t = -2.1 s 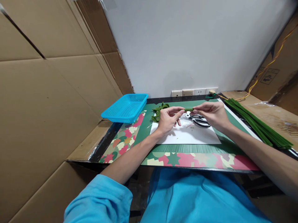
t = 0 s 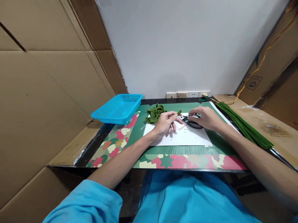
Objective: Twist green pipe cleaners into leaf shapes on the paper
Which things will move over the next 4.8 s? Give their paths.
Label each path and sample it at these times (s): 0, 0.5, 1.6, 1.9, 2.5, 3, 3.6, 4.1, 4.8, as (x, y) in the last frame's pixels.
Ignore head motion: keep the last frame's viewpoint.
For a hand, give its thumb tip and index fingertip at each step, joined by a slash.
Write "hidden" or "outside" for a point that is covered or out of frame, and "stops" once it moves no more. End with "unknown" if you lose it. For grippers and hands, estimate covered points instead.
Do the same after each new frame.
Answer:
black-handled scissors: (191, 121) (190, 120) (188, 112) (189, 111) (187, 112) (185, 112) (186, 110) (187, 110) (188, 112)
green pipe cleaner leaf: (179, 113) (175, 112) (166, 111) (166, 112) (168, 114) (166, 115) (166, 114) (168, 113) (171, 115)
left hand: (182, 113)/(181, 116) (178, 111)/(178, 115) (166, 106)/(168, 112) (168, 106)/(168, 113) (170, 105)/(171, 110) (168, 105)/(166, 107) (168, 103)/(167, 107) (172, 105)/(170, 108) (182, 112)/(178, 114)
right hand: (187, 117)/(188, 117) (192, 122)/(188, 119) (189, 116)/(188, 106) (190, 114)/(189, 105) (189, 115)/(187, 107) (190, 116)/(186, 107) (192, 115)/(187, 105) (192, 115)/(187, 105) (196, 117)/(189, 108)

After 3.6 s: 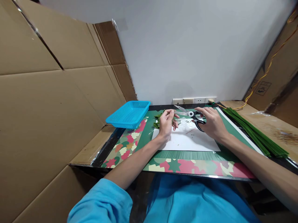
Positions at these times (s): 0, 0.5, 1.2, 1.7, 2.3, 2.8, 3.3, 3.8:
black-handled scissors: (193, 115) (194, 115) (195, 117) (199, 120) stops
green pipe cleaner leaf: (174, 119) (176, 118) (179, 119) (183, 125) stops
left hand: (176, 109)/(175, 112) (179, 111)/(177, 113) (189, 117)/(186, 119) (194, 124)/(192, 122) (195, 125)/(193, 125) (196, 125)/(194, 125) (195, 124)/(193, 126) (194, 123)/(192, 125)
right hand: (199, 120)/(194, 111) (200, 119)/(194, 110) (203, 122)/(196, 113) (201, 119)/(204, 114) (198, 115)/(205, 115) (199, 116)/(205, 115) (199, 116)/(205, 115) (203, 121)/(203, 116)

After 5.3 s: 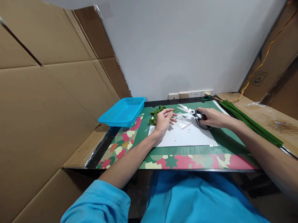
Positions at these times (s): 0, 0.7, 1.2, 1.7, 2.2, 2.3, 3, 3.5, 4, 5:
black-handled scissors: (195, 114) (192, 117) (197, 119) (200, 119) (200, 117) (202, 117) (199, 116) (207, 120) stops
short green pipe cleaner piece: hidden (175, 119) (175, 119) (178, 114) (177, 115) (179, 114) (187, 108) (188, 114) (186, 114) (185, 116)
left hand: (174, 110)/(174, 110) (168, 109)/(169, 107) (169, 109)/(170, 108) (175, 115)/(177, 113) (175, 119)/(178, 117) (175, 117)/(178, 117) (179, 111)/(178, 118) (184, 116)/(182, 123) (186, 117)/(185, 123) (186, 117)/(185, 121)
right hand: (200, 120)/(194, 113) (197, 119)/(189, 114) (207, 121)/(197, 117) (209, 122)/(198, 117) (209, 121)/(199, 117) (209, 120)/(198, 117) (201, 117)/(198, 113) (188, 114)/(187, 115) (186, 114)/(187, 115) (183, 120)/(183, 114)

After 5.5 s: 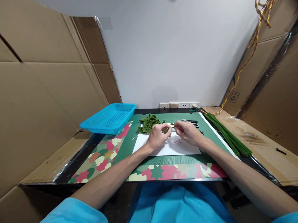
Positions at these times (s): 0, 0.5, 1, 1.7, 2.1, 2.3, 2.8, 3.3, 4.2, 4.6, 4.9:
short green pipe cleaner piece: (171, 126) (172, 127) (173, 128) (176, 132) (174, 127) (174, 126) (173, 131) (171, 132) (174, 135) stops
left hand: (172, 129)/(172, 132) (171, 129)/(172, 130) (172, 131)/(173, 132) (177, 131)/(175, 135) (176, 130)/(173, 132) (176, 128)/(173, 129) (179, 127)/(175, 134) (175, 124)/(174, 131) (179, 126)/(176, 133) (179, 127)/(176, 132) (177, 128)/(175, 133)
right hand: (172, 132)/(172, 127) (172, 132)/(172, 128) (172, 131)/(173, 127) (175, 127)/(176, 129) (177, 127)/(177, 129) (175, 126)/(177, 129) (174, 127)/(177, 129) (177, 126)/(176, 127) (178, 127)/(177, 130) stops

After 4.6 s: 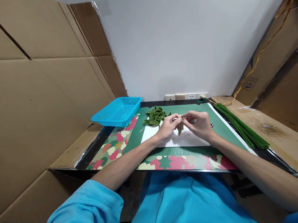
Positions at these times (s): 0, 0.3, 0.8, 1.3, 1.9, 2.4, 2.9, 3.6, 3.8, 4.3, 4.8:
short green pipe cleaner piece: (180, 125) (179, 126) (179, 126) (181, 125) (183, 119) (183, 118) (184, 116) (181, 118) stops
left hand: (186, 117)/(183, 123) (184, 119)/(182, 124) (186, 120)/(181, 126) (187, 119)/(185, 124) (186, 122)/(182, 126) (185, 119)/(182, 124) (185, 119)/(181, 126) (181, 115)/(177, 123) (181, 115)/(176, 122) stops
right hand: (182, 118)/(183, 121) (183, 120)/(184, 123) (186, 121)/(185, 124) (186, 118)/(186, 121) (186, 120)/(186, 123) (189, 117)/(187, 119) (189, 114)/(187, 116) (185, 118)/(182, 118) (184, 117)/(181, 118) (184, 119)/(179, 118) (183, 119)/(181, 121)

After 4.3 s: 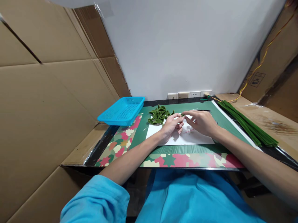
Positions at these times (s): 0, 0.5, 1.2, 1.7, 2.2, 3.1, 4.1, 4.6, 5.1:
left hand: (187, 116)/(182, 119) (185, 115)/(180, 118) (185, 115)/(180, 118) (183, 114)/(180, 116) (182, 113)/(182, 115) (181, 111)/(178, 115) (184, 115)/(184, 115) (187, 118)/(186, 112) (187, 117)/(186, 113)
right hand: (186, 117)/(182, 116) (186, 117)/(184, 119) (187, 118)/(185, 120) (187, 120)/(186, 122) (186, 119)/(183, 118) (184, 120)/(181, 121) (180, 125)/(177, 125) (181, 121)/(185, 125) (184, 118)/(187, 125)

